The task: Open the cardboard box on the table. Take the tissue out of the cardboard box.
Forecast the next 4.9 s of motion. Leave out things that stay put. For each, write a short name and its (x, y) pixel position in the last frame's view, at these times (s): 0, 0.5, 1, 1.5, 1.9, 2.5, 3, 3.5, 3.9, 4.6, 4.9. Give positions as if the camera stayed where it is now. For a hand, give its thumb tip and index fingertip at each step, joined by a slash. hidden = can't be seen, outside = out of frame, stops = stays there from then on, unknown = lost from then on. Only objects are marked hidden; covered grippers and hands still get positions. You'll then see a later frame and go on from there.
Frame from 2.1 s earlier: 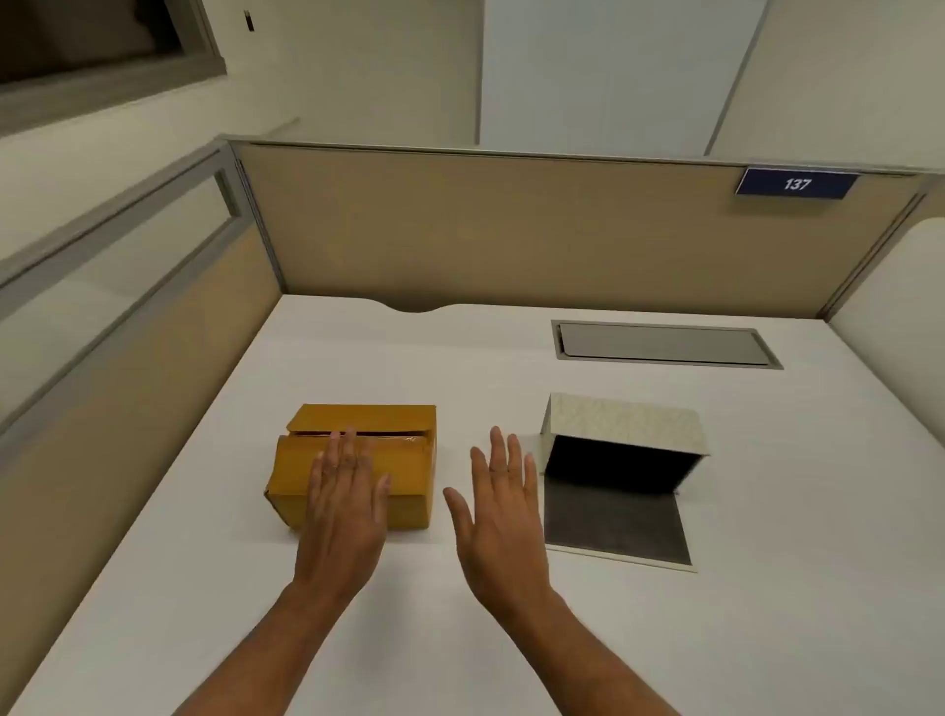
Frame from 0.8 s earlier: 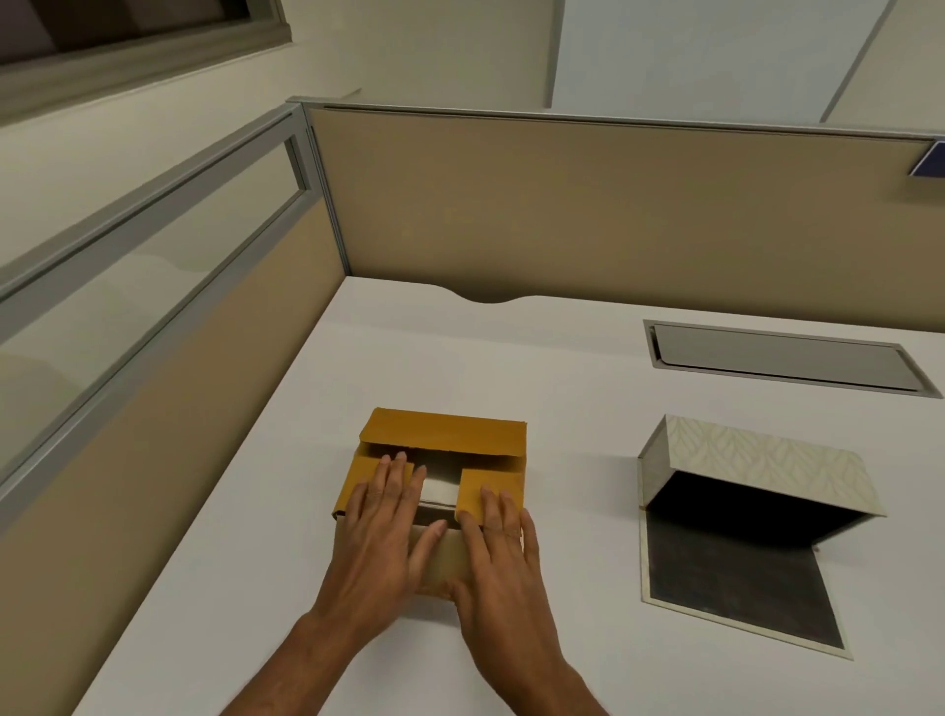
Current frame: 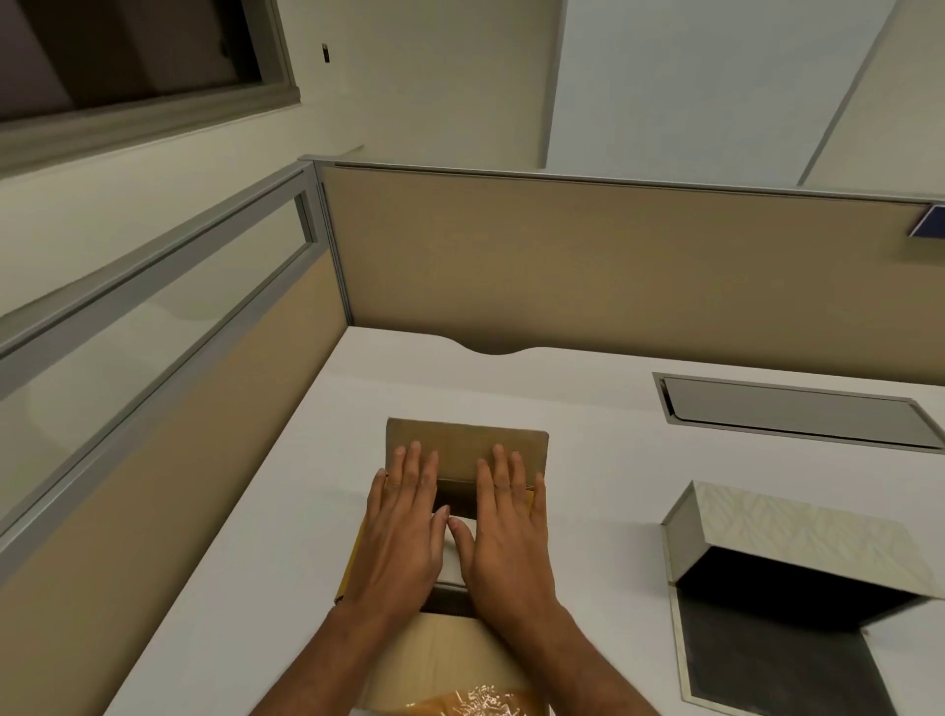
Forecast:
stack of white tissues: (455, 549) (455, 549) (455, 549) (455, 549) (455, 549) (450, 555) (449, 558) stops
left hand: (446, 503)/(430, 448) (427, 499)/(431, 449) (347, 527)/(343, 477) (369, 538)/(360, 515) (441, 556)/(425, 488) (447, 571)/(433, 501) (450, 577)/(434, 502) (451, 578)/(432, 501) (450, 582)/(431, 501) (445, 598)/(435, 494) (430, 597)/(434, 498)
right hand: (452, 507)/(483, 454) (484, 511)/(489, 457) (579, 553)/(583, 529) (535, 563)/(540, 551) (481, 548)/(496, 493) (459, 575)/(474, 512) (449, 593)/(474, 531) (452, 593)/(480, 534) (453, 595)/(480, 541) (452, 605)/(468, 533) (456, 586)/(467, 521)

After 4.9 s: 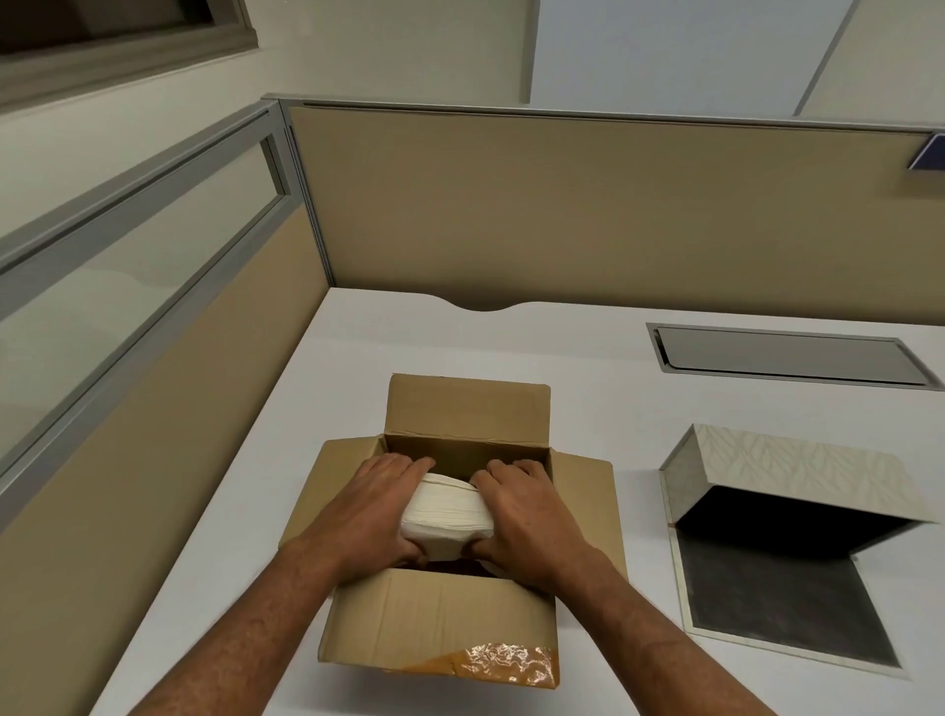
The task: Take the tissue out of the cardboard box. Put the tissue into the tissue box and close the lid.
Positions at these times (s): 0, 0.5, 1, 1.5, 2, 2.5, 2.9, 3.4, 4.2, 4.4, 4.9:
stack of white tissues: (446, 515) (436, 491) (432, 466) (477, 463) (714, 506) (894, 587) (849, 573) (830, 567) (840, 566) stops
left hand: (435, 551)/(433, 454) (426, 523)/(409, 423) (416, 477)/(397, 406) (419, 430)/(393, 365) (620, 454)/(569, 430) (773, 533)/(756, 528) (731, 529)/(724, 526) (714, 531)/(695, 520) (740, 538)/(708, 524) (728, 536)/(711, 524) (726, 533)/(705, 530)
right hand: (461, 538)/(468, 475) (469, 520)/(479, 465) (456, 500)/(474, 439) (520, 477)/(538, 423) (785, 482)/(811, 447) outside (907, 574)/(926, 568) (884, 567)/(903, 558) (888, 561)/(904, 565) (885, 561)/(909, 567) (885, 561)/(898, 569)

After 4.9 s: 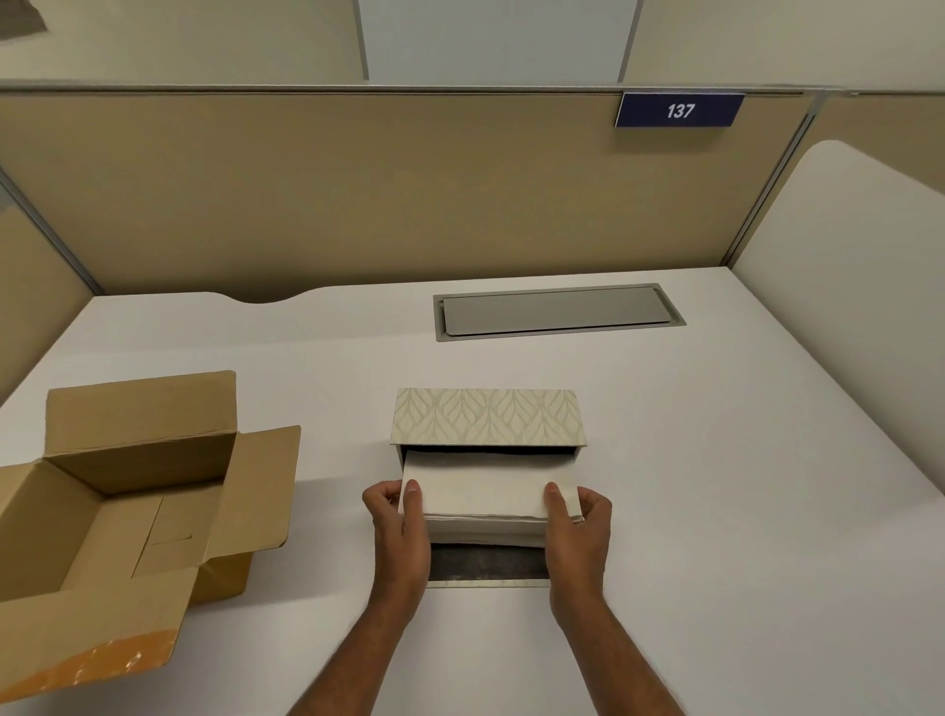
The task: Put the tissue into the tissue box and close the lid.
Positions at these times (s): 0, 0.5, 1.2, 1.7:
cream patterned tissue box: (489, 424) (486, 423) (484, 437) (485, 500)
left hand: (415, 486)/(404, 487) (418, 455)/(397, 426) (448, 439)/(446, 395) (434, 550)/(443, 486)
right hand: (553, 486)/(569, 490) (542, 445)/(577, 427) (507, 431)/(521, 393) (510, 535)/(522, 481)

